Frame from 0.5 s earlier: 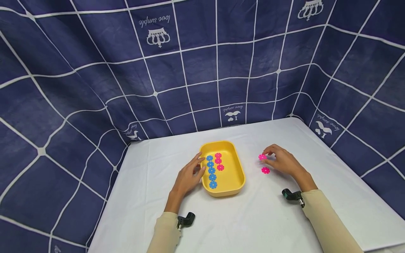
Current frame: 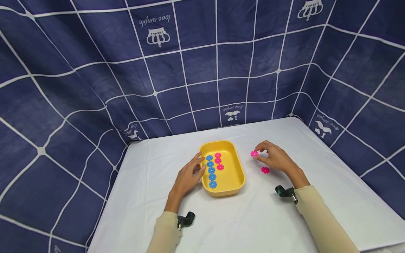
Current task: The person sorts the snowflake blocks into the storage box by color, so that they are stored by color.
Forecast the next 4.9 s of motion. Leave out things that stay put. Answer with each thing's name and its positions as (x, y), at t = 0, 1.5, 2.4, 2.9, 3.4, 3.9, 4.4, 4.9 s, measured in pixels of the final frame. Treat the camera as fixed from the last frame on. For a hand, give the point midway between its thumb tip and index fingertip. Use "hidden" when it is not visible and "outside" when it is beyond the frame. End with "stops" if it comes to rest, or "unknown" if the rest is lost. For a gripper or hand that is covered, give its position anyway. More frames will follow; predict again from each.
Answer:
pink snowflake block: (254, 154) (216, 157) (220, 172) stops
right hand: (254, 156) (213, 159) (217, 175) (219, 178) (219, 176) (215, 174) (217, 163) (225, 159)

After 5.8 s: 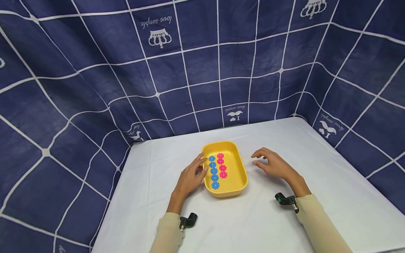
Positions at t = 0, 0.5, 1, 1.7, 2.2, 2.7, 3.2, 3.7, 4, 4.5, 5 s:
pink snowflake block: hidden (268, 171) (268, 171) (269, 171) (268, 171) (262, 164) (253, 157) (238, 156) (225, 158) (215, 164) (220, 176)
right hand: (253, 162) (262, 166) (266, 172) (266, 174) (266, 174) (261, 168) (252, 160) (236, 159) (222, 160) (213, 168) (218, 181)

